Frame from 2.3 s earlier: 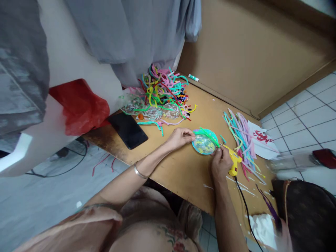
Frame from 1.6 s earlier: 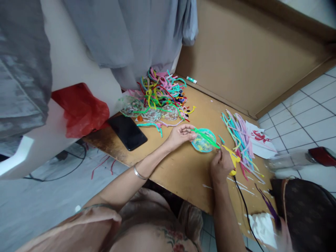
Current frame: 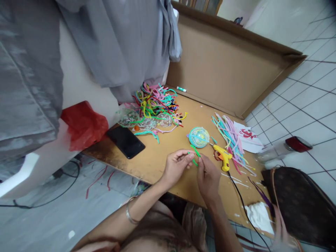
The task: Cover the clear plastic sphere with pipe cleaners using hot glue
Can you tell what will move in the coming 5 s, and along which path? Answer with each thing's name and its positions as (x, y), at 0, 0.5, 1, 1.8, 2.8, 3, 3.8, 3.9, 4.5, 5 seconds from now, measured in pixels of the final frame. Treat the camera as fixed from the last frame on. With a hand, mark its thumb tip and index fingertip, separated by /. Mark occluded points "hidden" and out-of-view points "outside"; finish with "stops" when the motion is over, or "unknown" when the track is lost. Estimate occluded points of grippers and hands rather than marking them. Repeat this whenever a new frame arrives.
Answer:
folded green pipe cleaner: (194, 155) (196, 159) (195, 162) (187, 157) (190, 166) (191, 166) (190, 163) (189, 162) (193, 156) (189, 159)
left hand: (197, 155)/(195, 155) (197, 155)/(195, 151) (191, 151)/(189, 155) (179, 136)/(173, 142) (182, 138)/(177, 145) (186, 141)/(179, 148) (185, 137)/(179, 143) (184, 135)/(178, 144) (189, 150)/(190, 154) (195, 159)/(193, 165)
right hand: (200, 159)/(192, 156) (201, 166)/(192, 162) (201, 169)/(196, 173) (199, 176)/(197, 176) (200, 191)/(201, 192) (202, 190)/(203, 190) (195, 183)/(199, 196) (197, 184)/(201, 197) (196, 173)/(198, 186) (195, 179)/(200, 192)

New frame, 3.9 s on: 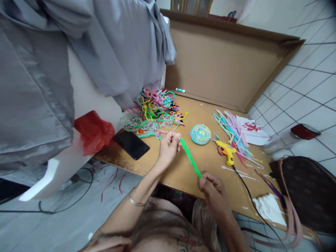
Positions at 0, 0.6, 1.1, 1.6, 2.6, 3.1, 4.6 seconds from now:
folded green pipe cleaner: (191, 157) (194, 152) (190, 155) (193, 160) (193, 163) (194, 162) (199, 155)
left hand: (183, 133)/(178, 142) (188, 146)/(191, 150) (195, 153)/(195, 160) (189, 144)/(188, 150) (184, 141)/(183, 146) (190, 144)/(191, 150) (180, 143)/(183, 144)
right hand: (199, 178)/(205, 191) (198, 167)/(201, 180) (197, 173)/(204, 186) (206, 182)/(212, 197) (208, 181)/(213, 198) (213, 176)/(208, 171) (218, 166)/(214, 161)

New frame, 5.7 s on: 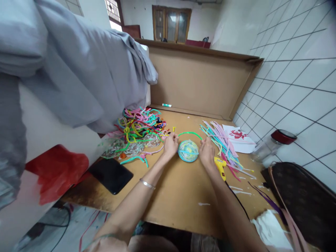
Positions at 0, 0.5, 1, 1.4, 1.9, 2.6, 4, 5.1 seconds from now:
folded green pipe cleaner: (190, 133) (184, 150) (184, 156) (184, 157) (183, 158) (182, 158) (183, 157) (185, 156)
left hand: (177, 137)/(177, 139) (171, 153)/(172, 156) (169, 157)/(172, 157) (170, 158)/(173, 159) (171, 161)/(172, 163) (171, 160)/(171, 160) (172, 160)/(172, 160) (173, 159)/(176, 159)
right hand: (204, 141)/(201, 141) (198, 158)/(196, 159) (199, 163)/(198, 165) (199, 162)/(198, 164) (197, 163)/(195, 166) (196, 163)/(194, 163) stops

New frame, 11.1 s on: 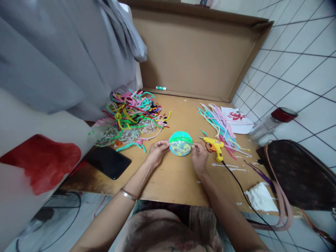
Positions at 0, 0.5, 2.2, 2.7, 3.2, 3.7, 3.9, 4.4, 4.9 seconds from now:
left hand: (171, 144)/(168, 144) (171, 144)/(166, 141) (172, 145)/(174, 141) (172, 145)/(175, 141) (172, 146)/(175, 141) (174, 143)/(174, 142) (175, 143)/(174, 142) (174, 143)/(173, 141) (175, 143)/(177, 142)

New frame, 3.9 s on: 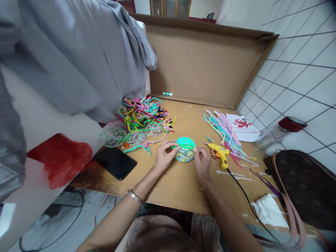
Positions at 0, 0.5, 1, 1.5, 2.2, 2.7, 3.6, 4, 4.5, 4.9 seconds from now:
folded green pipe cleaner: (186, 146) (186, 147) (186, 148) (186, 147) (187, 148) (186, 145) (189, 141) stops
left hand: (180, 148)/(179, 146) (179, 148)/(178, 146) (181, 148)/(183, 147) (183, 148)/(182, 148) (182, 147)/(182, 148) (182, 148)/(189, 147) (186, 152)/(186, 137) stops
right hand: (195, 149)/(194, 154) (194, 149)/(194, 155) (193, 150)/(193, 155) (192, 150)/(193, 156) (193, 150)/(192, 156) (192, 149)/(192, 157) (195, 146)/(192, 148) (197, 146)/(195, 144) stops

